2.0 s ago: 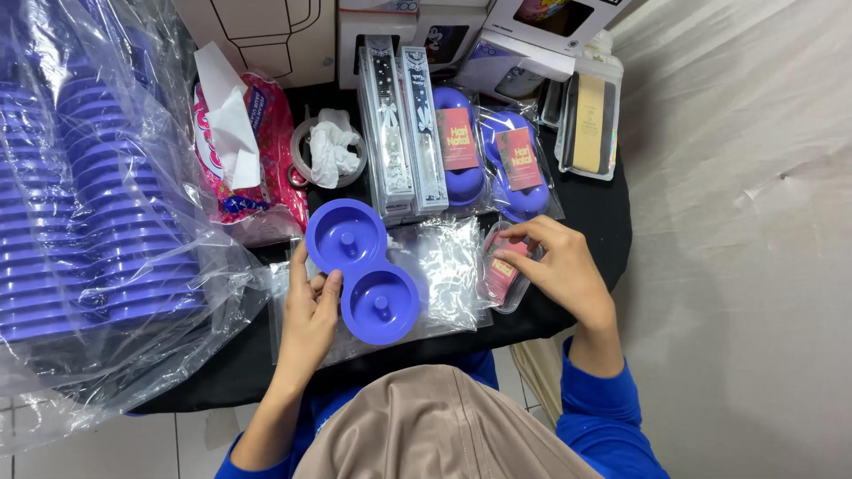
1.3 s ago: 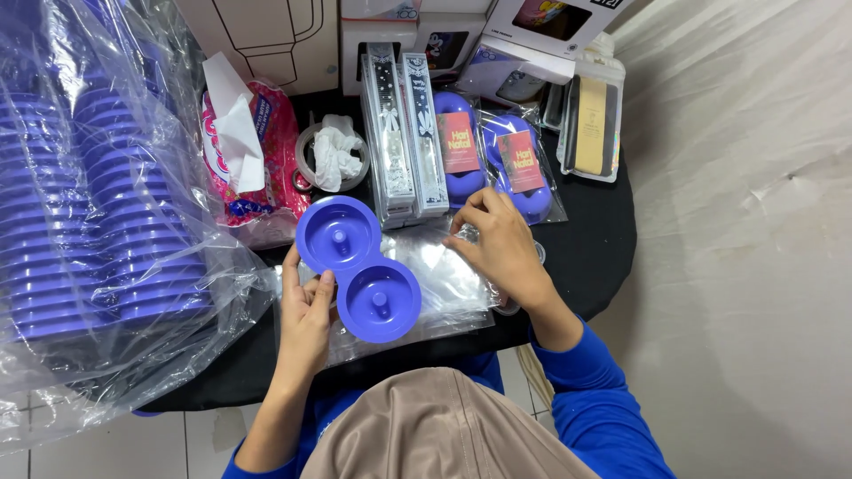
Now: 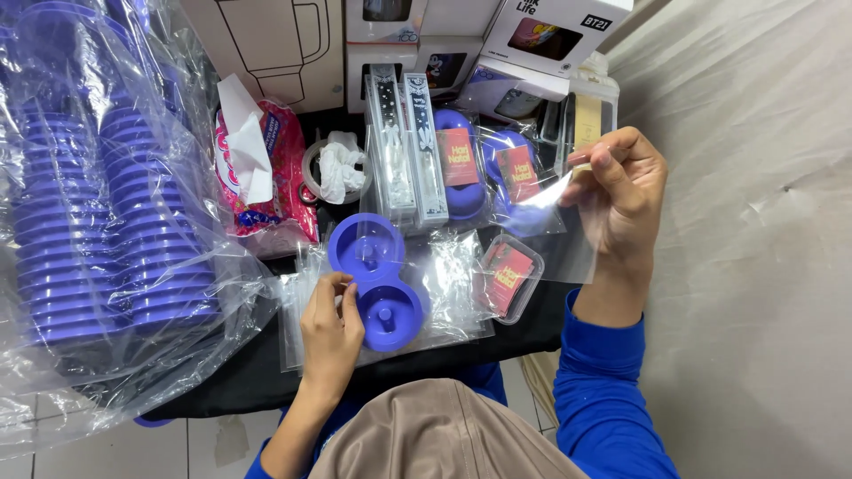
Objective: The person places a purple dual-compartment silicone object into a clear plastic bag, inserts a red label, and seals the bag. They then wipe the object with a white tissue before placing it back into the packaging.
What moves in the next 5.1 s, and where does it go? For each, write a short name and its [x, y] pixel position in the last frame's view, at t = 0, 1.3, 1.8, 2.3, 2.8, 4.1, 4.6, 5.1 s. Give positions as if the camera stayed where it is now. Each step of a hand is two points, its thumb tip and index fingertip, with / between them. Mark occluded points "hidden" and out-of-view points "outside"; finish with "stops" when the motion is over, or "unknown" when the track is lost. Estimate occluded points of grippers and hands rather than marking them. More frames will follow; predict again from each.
clear plastic bag: [535, 224] [327, 178] [367, 266] [367, 253] [354, 259] [344, 259] stops
left hand: [349, 289]/[349, 284] [363, 184]/[352, 157] [393, 247]/[390, 232] [387, 199]/[391, 213] [389, 193]/[392, 216] [373, 182]/[379, 204] [366, 180]/[375, 202] [364, 177]/[369, 198]
right hand: [597, 150]/[597, 159] [475, 188]/[443, 174] [402, 198]/[396, 196] [429, 183]/[424, 189] [435, 183]/[429, 198] [444, 192]/[434, 209] [433, 200]/[427, 212] [444, 200]/[439, 219]

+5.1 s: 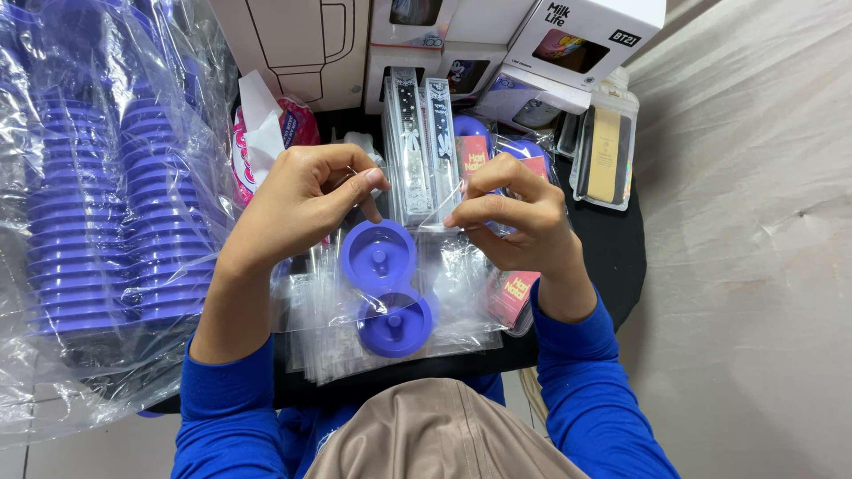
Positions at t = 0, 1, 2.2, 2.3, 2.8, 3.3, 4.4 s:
clear plastic bag: [353, 261] [353, 260] [366, 249] [370, 245] [401, 215] [449, 153] [416, 80]
left hand: [381, 179]/[385, 200] [378, 177]/[382, 198] [363, 170]/[370, 190] [354, 165]/[364, 187] [355, 165]/[364, 176] [510, 334]/[499, 319] [387, 142]/[342, 86]
right hand: [461, 206]/[455, 226] [461, 229]/[443, 243] [463, 228]/[460, 245] [467, 224]/[464, 240] [507, 165]/[478, 174] [489, 147]/[504, 125] [477, 151]/[527, 86]

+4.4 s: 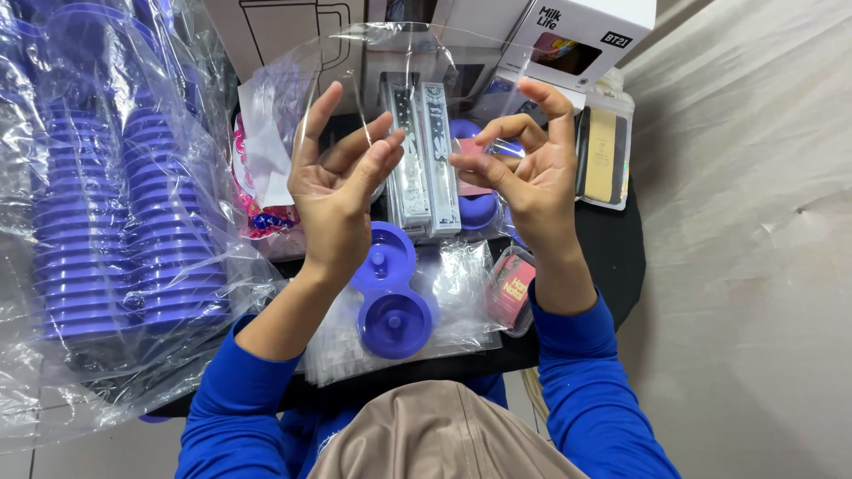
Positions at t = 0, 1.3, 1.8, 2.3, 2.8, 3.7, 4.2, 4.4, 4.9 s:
purple double donut silicone mold: [389, 290] [389, 290] [411, 307] [545, 103] [516, 102] [471, 103] [438, 128] [433, 135] [452, 125]
clear plastic bag: [410, 87] [369, 85] [360, 78] [344, 81] [343, 87] [364, 92] [400, 118] [406, 134] [416, 117]
left hand: [383, 147]/[338, 93] [345, 125]/[313, 86] [338, 119]/[300, 79] [332, 115]/[294, 80] [344, 123]/[301, 81] [372, 132]/[316, 63] [427, 182]/[382, 127] [458, 188]/[434, 162] [390, 176]/[383, 145]
right hand: [472, 154]/[520, 90] [415, 232]/[392, 227] [418, 271]/[432, 257] [622, 126]/[651, 151] [603, 117]/[610, 139] [557, 124]/[571, 102] [527, 147]/[533, 137] [520, 157]/[527, 149] [546, 151]/[551, 142]

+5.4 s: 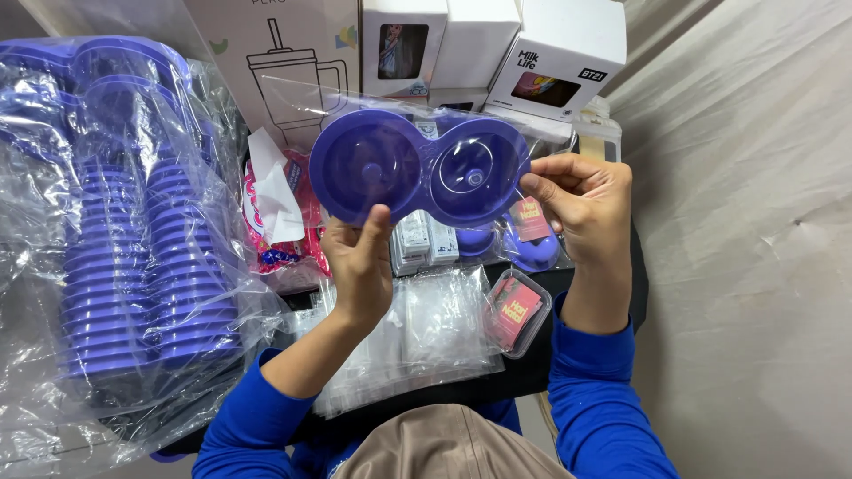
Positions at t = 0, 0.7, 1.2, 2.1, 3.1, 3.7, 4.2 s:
purple double donut silicone mold: [422, 170] [420, 170] [422, 163] [375, 254] [357, 257] [348, 256] [348, 257]
clear plastic bag: [419, 162] [441, 167] [455, 160] [409, 255] [385, 256] stops
red Hari Natal label: hidden hidden hidden [513, 308] [513, 304] [548, 258] [555, 236]
left hand: [380, 205]/[373, 189] [383, 196]/[369, 186] [349, 179]/[346, 134] [322, 286]/[314, 240] [321, 298]/[290, 241] [299, 293]/[274, 248] [295, 292]/[274, 248]
right hand: [525, 176]/[530, 169] [596, 140]/[534, 149] [536, 193]/[540, 194] [562, 293]/[511, 228] [506, 319]/[519, 279] [578, 238]/[577, 234] [584, 209]/[583, 205]

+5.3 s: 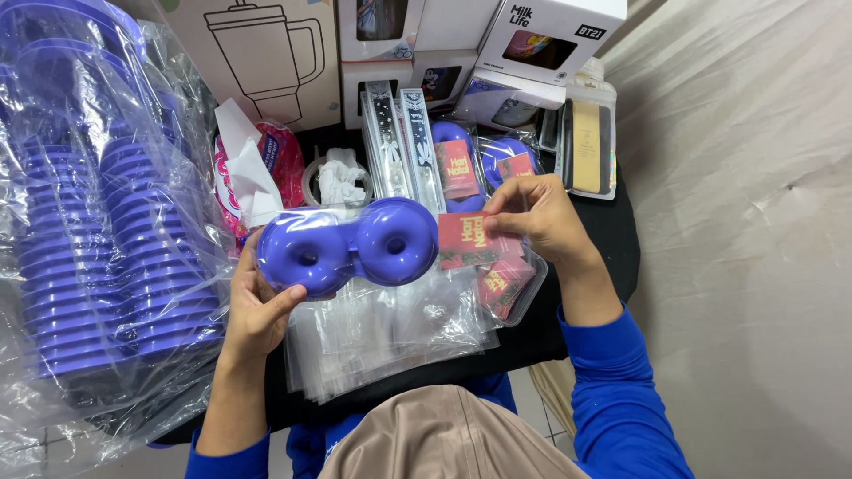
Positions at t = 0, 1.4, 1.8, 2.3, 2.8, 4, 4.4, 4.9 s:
purple double donut silicone mold: [350, 247] [363, 251] [364, 253] [367, 262] [350, 238] [399, 269] [394, 270] [400, 281]
clear plastic bag: [389, 245] [396, 248] [399, 249] [405, 255] [383, 205] [398, 247] [393, 240] [399, 264]
red Hari Natal label: [477, 238] [401, 251] [386, 258] [376, 268] [354, 245] [403, 289] [394, 288] [399, 301]
left hand: [306, 287]/[277, 222] [328, 295]/[295, 226] [333, 300]/[306, 235] [301, 276]/[312, 242] [286, 281]/[270, 223] [374, 196]/[377, 195] [348, 191]/[359, 189] [351, 216]/[354, 202]
right hand: [476, 230]/[487, 214] [437, 248]/[445, 238] [439, 253]/[436, 249] [459, 241]/[438, 234] [562, 183]/[484, 164] [450, 187]/[429, 181] [445, 195]/[462, 163] [447, 209]/[444, 202]

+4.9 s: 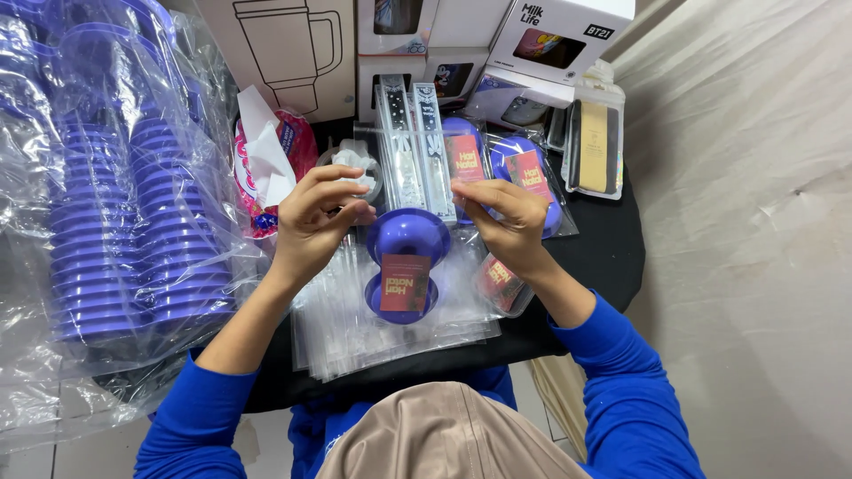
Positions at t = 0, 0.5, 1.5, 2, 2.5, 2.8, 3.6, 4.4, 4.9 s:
purple double donut silicone mold: [406, 263] [404, 270] [405, 269] [404, 271] [406, 280] [408, 279] [421, 285] [402, 231] [400, 228]
clear plastic bag: [406, 247] [404, 260] [405, 265] [404, 268] [406, 276] [408, 275] [421, 279] [402, 228] [399, 223]
red Hari Natal label: [405, 283] [404, 290] [404, 289] [404, 292] [409, 300] [413, 299] [426, 302] [406, 252] [403, 245]
left hand: [362, 200]/[365, 186] [361, 203]/[363, 202] [363, 211]/[371, 212] [352, 215]/[374, 207] [390, 260]/[392, 242] [407, 281]/[401, 233] [422, 270]/[415, 236] [392, 216]/[383, 188] [381, 205]/[372, 183]
right hand: [454, 196]/[451, 188] [463, 201]/[458, 205] [456, 217]/[453, 215] [457, 215]/[453, 213] [459, 221]/[454, 219] [465, 220]/[459, 217] [418, 221]/[416, 220] [432, 215]/[424, 179] [448, 206]/[439, 182]

